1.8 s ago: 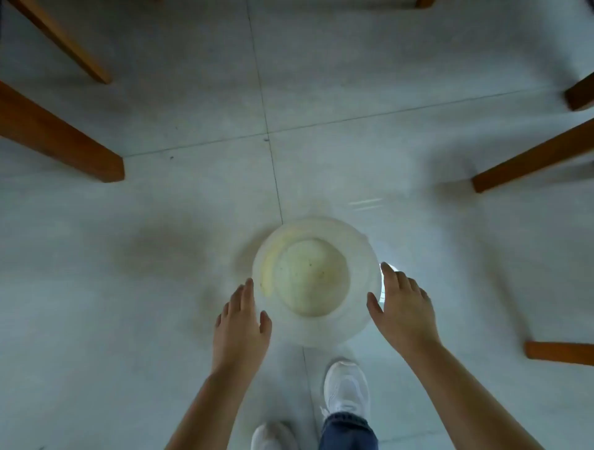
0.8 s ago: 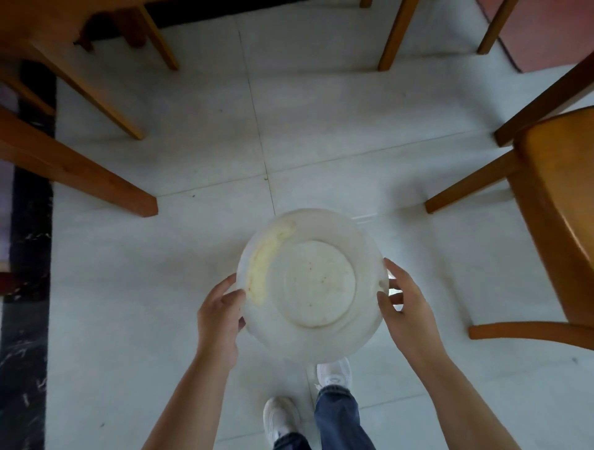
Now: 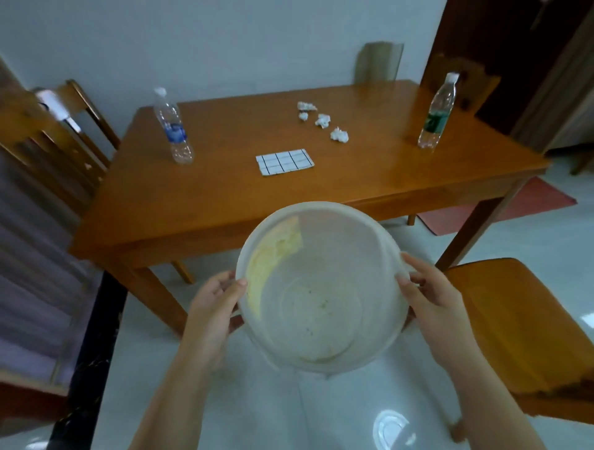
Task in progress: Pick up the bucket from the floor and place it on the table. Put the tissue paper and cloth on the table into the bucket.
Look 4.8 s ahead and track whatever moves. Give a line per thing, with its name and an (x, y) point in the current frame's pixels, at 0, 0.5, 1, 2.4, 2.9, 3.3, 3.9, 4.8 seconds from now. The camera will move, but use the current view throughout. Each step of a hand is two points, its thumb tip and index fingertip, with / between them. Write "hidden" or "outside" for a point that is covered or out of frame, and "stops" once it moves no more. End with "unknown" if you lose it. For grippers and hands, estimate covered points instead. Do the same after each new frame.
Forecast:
translucent plastic bucket: (322, 289) (325, 239) (354, 147) (229, 93) (228, 98) (236, 99) (255, 92) (286, 64)
white checked cloth: (285, 162) (285, 162) (285, 162) (285, 162) (286, 164) (297, 169) (316, 122) (298, 51)
left hand: (242, 276)/(245, 269) (238, 224)/(235, 216) (285, 127)/(275, 127) (195, 87)/(188, 70) (193, 96)/(186, 78) (203, 96)/(193, 78) (224, 87)/(216, 68) (262, 42)/(254, 28)
right hand: (400, 274)/(398, 251) (412, 211)/(409, 187) (409, 120)/(409, 104) (286, 147)/(282, 145) (290, 162)/(287, 159) (303, 166)/(301, 166) (328, 123)/(326, 119) (313, 49)/(310, 46)

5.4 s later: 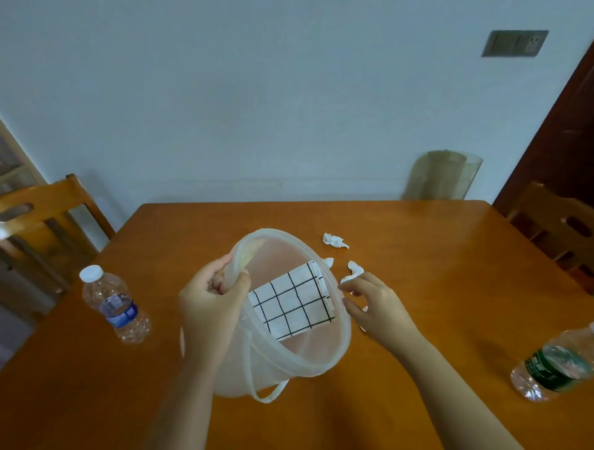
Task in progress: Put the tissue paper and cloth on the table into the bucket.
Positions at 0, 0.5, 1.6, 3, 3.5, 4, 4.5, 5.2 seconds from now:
translucent plastic bucket: (277, 320) (292, 292) (298, 289) (295, 243) (288, 260) (279, 264) (276, 241) (277, 231)
white checked cloth: (291, 300) (308, 277) (310, 277) (302, 235) (299, 249) (292, 254) (291, 232) (287, 224)
crumpled white tissue: (372, 325) (372, 325) (366, 285) hidden hidden hidden hidden hidden
crumpled white tissue: (353, 272) (353, 272) (353, 272) (351, 281) (351, 286) (311, 262) (277, 250) (275, 239)
left hand: (247, 275)/(234, 252) (269, 255)/(259, 236) (271, 255)/(266, 239) (273, 223)/(269, 210) (269, 235)/(260, 223) (263, 235)/(257, 223) (265, 214)/(256, 205) (263, 210)/(257, 199)
right hand: (344, 295)/(336, 283) (377, 312)/(376, 301) (366, 289)/(365, 282) (348, 290)/(351, 278) (352, 295)/(354, 286) (314, 271)/(311, 261) (329, 260)/(330, 251) (326, 270)/(327, 265)

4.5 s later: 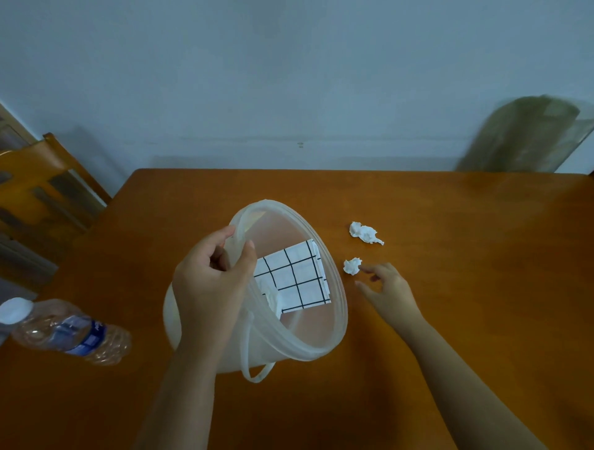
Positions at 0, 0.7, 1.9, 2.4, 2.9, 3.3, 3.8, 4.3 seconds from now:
translucent plastic bucket: (269, 288) (274, 262) (281, 288) (293, 254) (296, 252) (299, 291) (328, 389) outside
white checked cloth: (293, 276) (290, 253) (305, 275) (308, 244) (309, 242) (317, 278) (347, 369) outside
crumpled white tissue: (271, 299) (273, 266) (283, 294) (293, 255) (296, 253) (301, 297) (333, 423) outside
small crumpled white tissue: (352, 266) (356, 279) hidden hidden hidden hidden hidden hidden
twisted white tissue: (366, 233) (366, 233) (366, 233) (366, 233) (362, 244) (376, 291) (416, 328) outside
left hand: (251, 242)/(238, 223) (253, 225)/(243, 207) (266, 239)/(254, 222) (275, 216)/(267, 199) (275, 220)/(267, 202) (277, 255)/(265, 234) (288, 337)/(273, 310) outside/(287, 440)
right hand: (356, 280)/(359, 264) (351, 279)/(353, 269) (351, 268)/(353, 250) (366, 244)/(370, 229) (363, 256)/(366, 241) (381, 301)/(378, 292) (419, 345)/(421, 341) outside

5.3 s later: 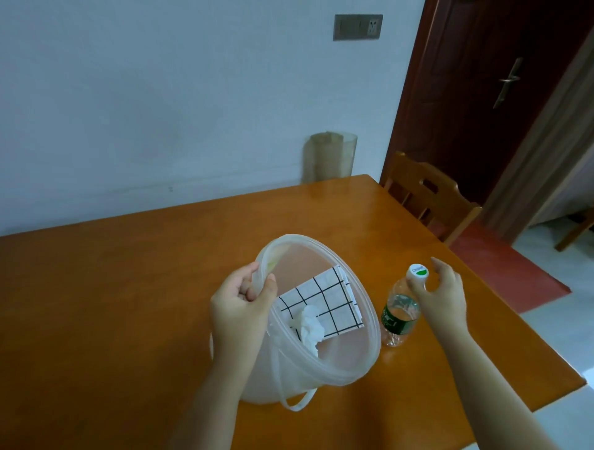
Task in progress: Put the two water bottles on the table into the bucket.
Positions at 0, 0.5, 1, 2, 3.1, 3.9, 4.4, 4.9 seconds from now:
translucent plastic bucket: (304, 320) (301, 312) (267, 325) outside outside outside outside outside
white checked cloth: (323, 303) (322, 295) (288, 307) outside outside outside outside outside
twisted white tissue: (310, 327) (310, 316) (276, 330) hidden hidden hidden hidden hidden
green-label water bottle: (403, 308) (395, 263) (334, 267) outside outside outside outside outside
left hand: (272, 273)/(264, 258) (271, 266)/(261, 249) (217, 285)/(203, 267) outside outside outside unknown
right hand: (408, 272)/(433, 256) (422, 240)/(432, 237) (385, 241)/(382, 238) outside outside outside outside outside

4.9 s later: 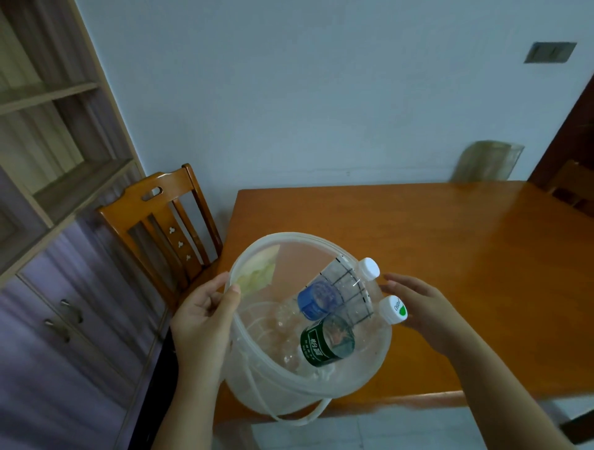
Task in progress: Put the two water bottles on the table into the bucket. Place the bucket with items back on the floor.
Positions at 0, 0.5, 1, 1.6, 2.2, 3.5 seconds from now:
translucent plastic bucket: (304, 323) (489, 431) outside outside outside outside
white checked cloth: (342, 289) (540, 387) outside outside outside outside
green-label water bottle: (336, 337) outside outside outside outside outside
blue-label water bottle: (325, 297) (487, 377) outside outside outside outside
left hand: (235, 285)/(229, 271) (382, 371)/(383, 358) outside/(410, 447) outside outside outside
right hand: (386, 280)/(379, 273) (562, 378)/(554, 364) outside outside outside outside

